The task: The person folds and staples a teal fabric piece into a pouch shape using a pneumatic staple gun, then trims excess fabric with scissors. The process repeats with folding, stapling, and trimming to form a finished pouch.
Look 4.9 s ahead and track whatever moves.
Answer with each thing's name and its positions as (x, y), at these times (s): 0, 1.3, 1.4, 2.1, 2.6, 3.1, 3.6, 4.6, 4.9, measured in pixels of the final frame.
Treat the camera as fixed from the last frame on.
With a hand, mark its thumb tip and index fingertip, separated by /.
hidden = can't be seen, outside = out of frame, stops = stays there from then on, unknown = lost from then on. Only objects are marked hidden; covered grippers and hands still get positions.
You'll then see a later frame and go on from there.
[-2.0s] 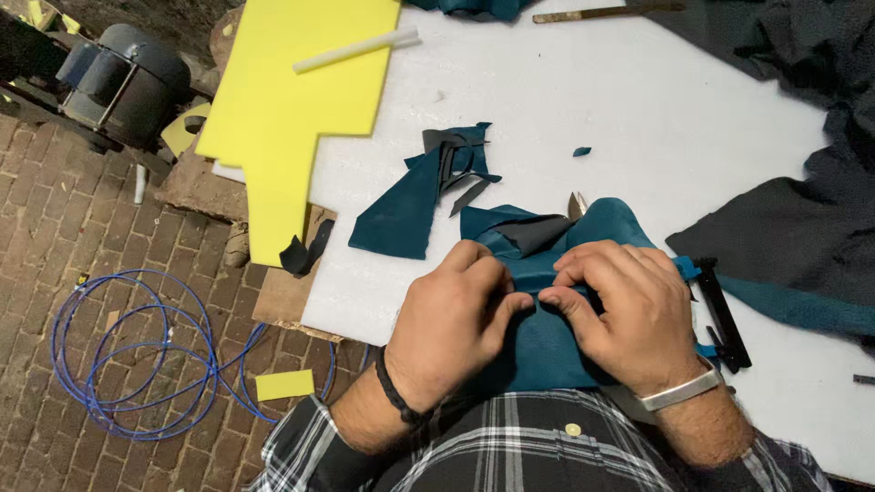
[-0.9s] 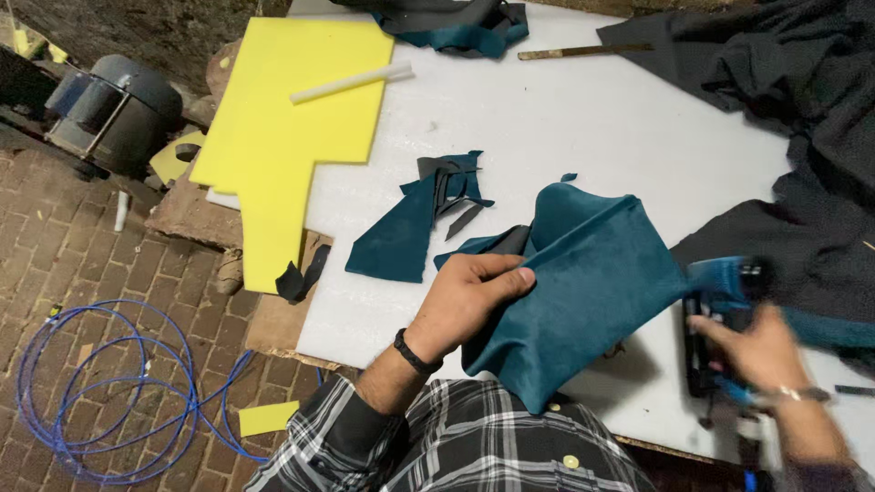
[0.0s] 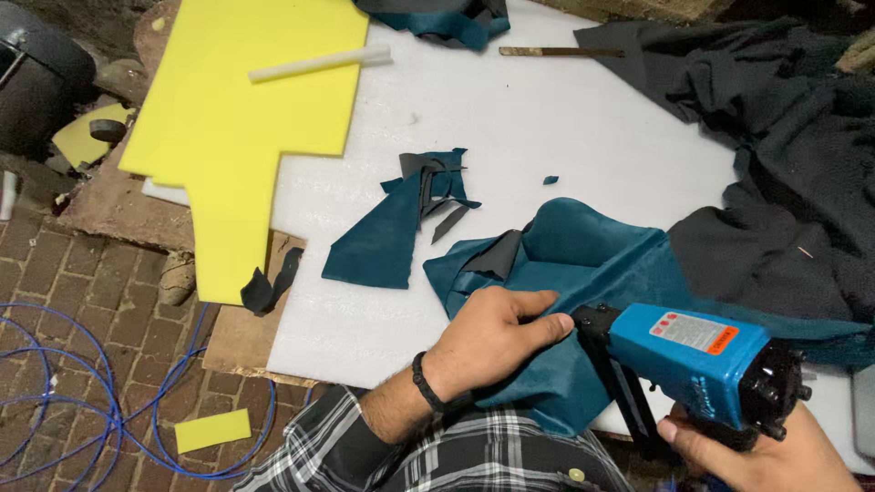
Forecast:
teal fabric-covered workpiece: (581, 328) (598, 323) (598, 325) (582, 322) (572, 320) (581, 308) (593, 284) (585, 293) (577, 280)
blue pneumatic staple gun: (690, 369) (752, 327) (749, 318) (727, 314) (708, 335) (735, 317) (663, 303) (658, 361) (658, 361)
large brass-handled scissors: (598, 248) (598, 248) (598, 248) (598, 248) (598, 248) (598, 248) (598, 248) (647, 461) outside
left hand: (570, 323)/(560, 308) (628, 288)/(560, 297) (626, 288)/(561, 299) (625, 285)/(561, 296) (597, 333)/(546, 326) (569, 312)/(561, 289) (503, 296)/(492, 266) (504, 338)/(499, 319) (492, 330)/(495, 329)
right hand: (670, 435)/(686, 404) (720, 379)/(752, 365) (722, 368)/(747, 353) (705, 364)/(712, 331) (689, 393)/(700, 349) (705, 364)/(734, 360) (623, 315)/(655, 277) (587, 423)/(598, 432) outside/(606, 485)

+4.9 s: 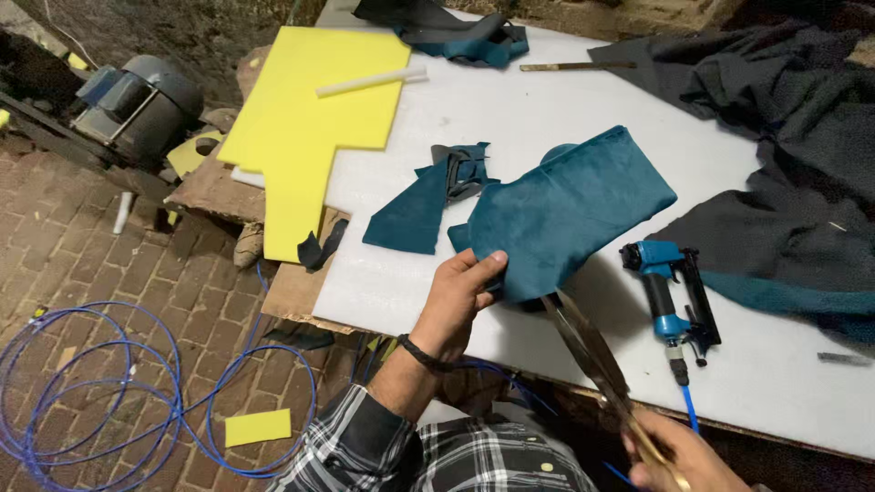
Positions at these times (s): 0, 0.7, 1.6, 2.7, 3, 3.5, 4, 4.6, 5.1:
teal fabric-covered workpiece: (574, 208) (593, 210) (591, 217) (587, 211) (579, 210) (591, 216) (590, 213) (589, 196) (519, 266)
large brass-handled scissors: (611, 390) (567, 307) (535, 301) (557, 370) (558, 375) (557, 349) (549, 327) (695, 277) (621, 257)
grey-backed teal fabric offcut strip: hidden (513, 256) (498, 275) (436, 224) stops
left hand: (501, 254)/(506, 261) (513, 272)/(518, 274) (493, 282)/(494, 283) (525, 200)/(532, 182) (518, 222)/(526, 198) (526, 227)/(528, 219) (525, 231)/(522, 226) (550, 231)/(530, 210) (445, 228)/(456, 227)
right hand: (635, 463)/(630, 443) (567, 370)/(578, 391) (531, 353)/(538, 373) (534, 432)/(538, 446) (535, 435)/(539, 450) (526, 395)/(520, 424) (505, 367)/(513, 402) (655, 315)/(648, 336) (612, 280)/(617, 298)

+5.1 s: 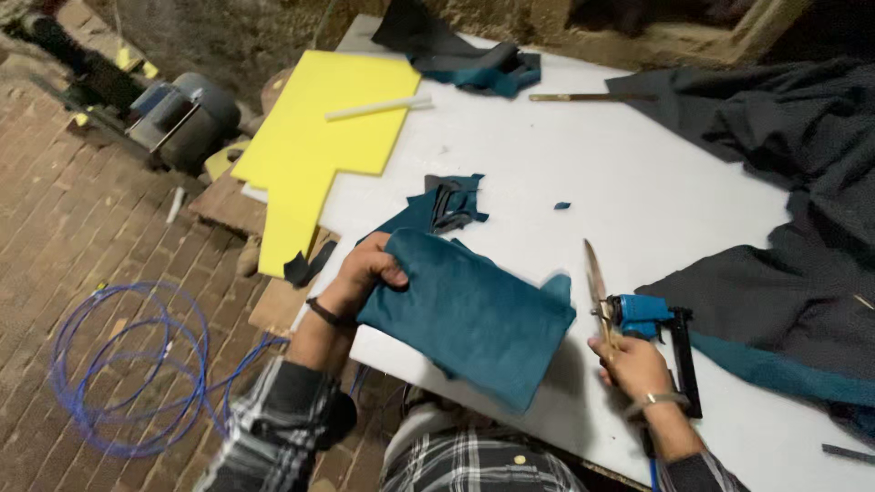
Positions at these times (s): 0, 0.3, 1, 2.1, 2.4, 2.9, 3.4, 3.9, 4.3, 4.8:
teal fabric-covered workpiece: (472, 314) (523, 353) (478, 320) (494, 337) (486, 340) (484, 348) (529, 330) (512, 336) (508, 337) (484, 317)
blue pneumatic staple gun: (654, 332) (654, 332) (654, 332) (654, 332) (654, 332) (654, 332) (655, 319) (660, 330) (723, 449) (656, 466)
large brass-handled scissors: (603, 307) (572, 301) (546, 264) stops
left hand: (401, 270)/(414, 269) (473, 288)/(476, 289) (426, 260)/(425, 251) (479, 269)/(471, 273) (467, 266)/(465, 256) (481, 279)/(484, 271) (477, 277)/(487, 274) (468, 289)/(484, 285) (467, 303)/(492, 295) (458, 310)/(492, 299)
right hand: (583, 334)/(589, 352) (572, 333)/(574, 310) (487, 261)/(491, 229) (501, 274)/(505, 266) (491, 273)/(498, 268) (493, 275)/(495, 278) (617, 333)/(630, 332) (635, 335)/(668, 317) (620, 482)/(671, 440) outside/(647, 461)

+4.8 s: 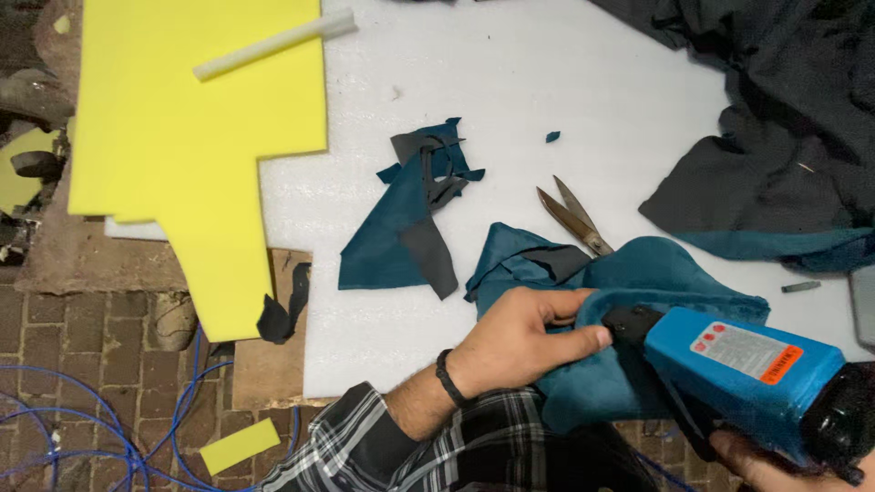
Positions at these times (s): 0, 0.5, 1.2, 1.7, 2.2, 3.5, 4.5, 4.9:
teal fabric-covered workpiece: (636, 335) (638, 321) (624, 348) (655, 322) (649, 332) (646, 324) (651, 312) (659, 318)
blue pneumatic staple gun: (731, 376) (771, 415) (742, 343) (654, 232) (758, 319) hidden (625, 227) (702, 184)
left hand: (604, 339)/(619, 304) (602, 339)/(617, 311) (581, 324)/(594, 302) (616, 235)/(596, 216) (544, 320)/(503, 319) (539, 316)/(522, 301) (566, 266)/(553, 236) (572, 271)/(565, 236)
right hand: (713, 447)/(737, 379) (691, 450)/(727, 394) (695, 395)/(733, 355) (636, 259)/(653, 205) (642, 261)/(625, 213) (559, 237)/(563, 225) (624, 257)/(638, 230) (697, 221)/(734, 192)

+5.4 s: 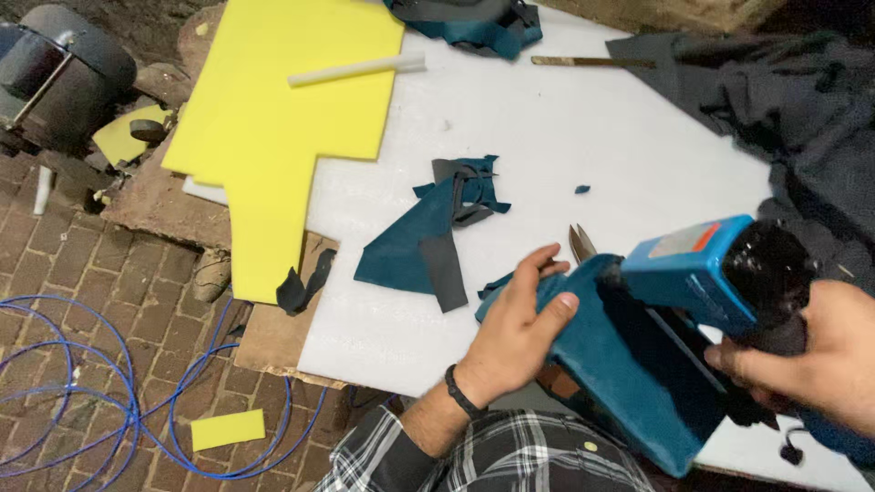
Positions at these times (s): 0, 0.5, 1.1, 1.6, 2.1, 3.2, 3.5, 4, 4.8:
teal fabric-covered workpiece: (629, 362) (620, 369) (612, 370) (604, 369) (603, 366) (638, 259) (649, 262) (665, 284) (666, 277)
blue pneumatic staple gun: (704, 287) (681, 306) (710, 306) (704, 319) (716, 322) (757, 353) (752, 360) (706, 362) (676, 370)
left hand: (571, 299)/(555, 248) (566, 312)/(543, 240) (566, 325)/(539, 246) (562, 339)/(539, 273) (564, 341)/(537, 271) (588, 353)/(568, 289) (608, 330)/(596, 279) (621, 364)/(580, 281) (622, 359)/(626, 305)
right hand: (715, 365)/(737, 352) (701, 382)/(705, 357) (727, 388)/(744, 369) (722, 404)/(736, 384) (724, 408)/(716, 366) (723, 408)/(742, 411) (709, 406)/(715, 372) (678, 399)/(684, 378) (655, 413)/(659, 400)

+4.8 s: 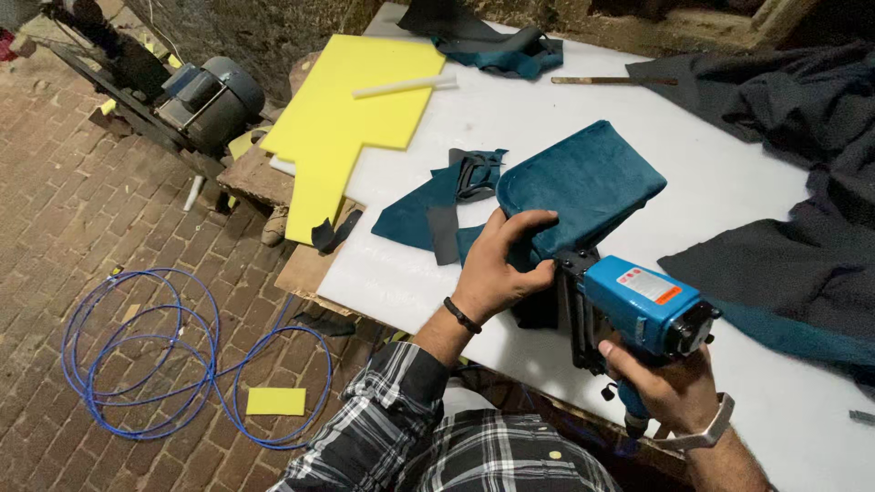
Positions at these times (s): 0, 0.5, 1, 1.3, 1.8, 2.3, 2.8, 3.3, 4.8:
teal fabric-covered workpiece: (581, 189) (581, 187) (576, 186) (578, 187) (577, 186) (563, 202) (527, 239) (470, 260) (471, 188)
blue pneumatic staple gun: (633, 314) (626, 314) (616, 311) (635, 305) (626, 306) (700, 309) (698, 331) stops
left hand: (549, 265)/(551, 216) (540, 264)/(549, 212) (536, 264)/(543, 214) (536, 262)/(543, 213) (534, 265)/(541, 215) (518, 280)/(515, 237) (459, 326)/(464, 293) (369, 313)/(376, 339) (429, 219)/(435, 207)
right hand: (609, 353)/(615, 343) (611, 357)/(600, 347) (598, 350)/(595, 337) (617, 348)/(610, 340) (607, 342)/(603, 337) (669, 317)/(695, 303) (601, 272)/(604, 269) (537, 239)/(540, 224) (602, 224)/(573, 211)

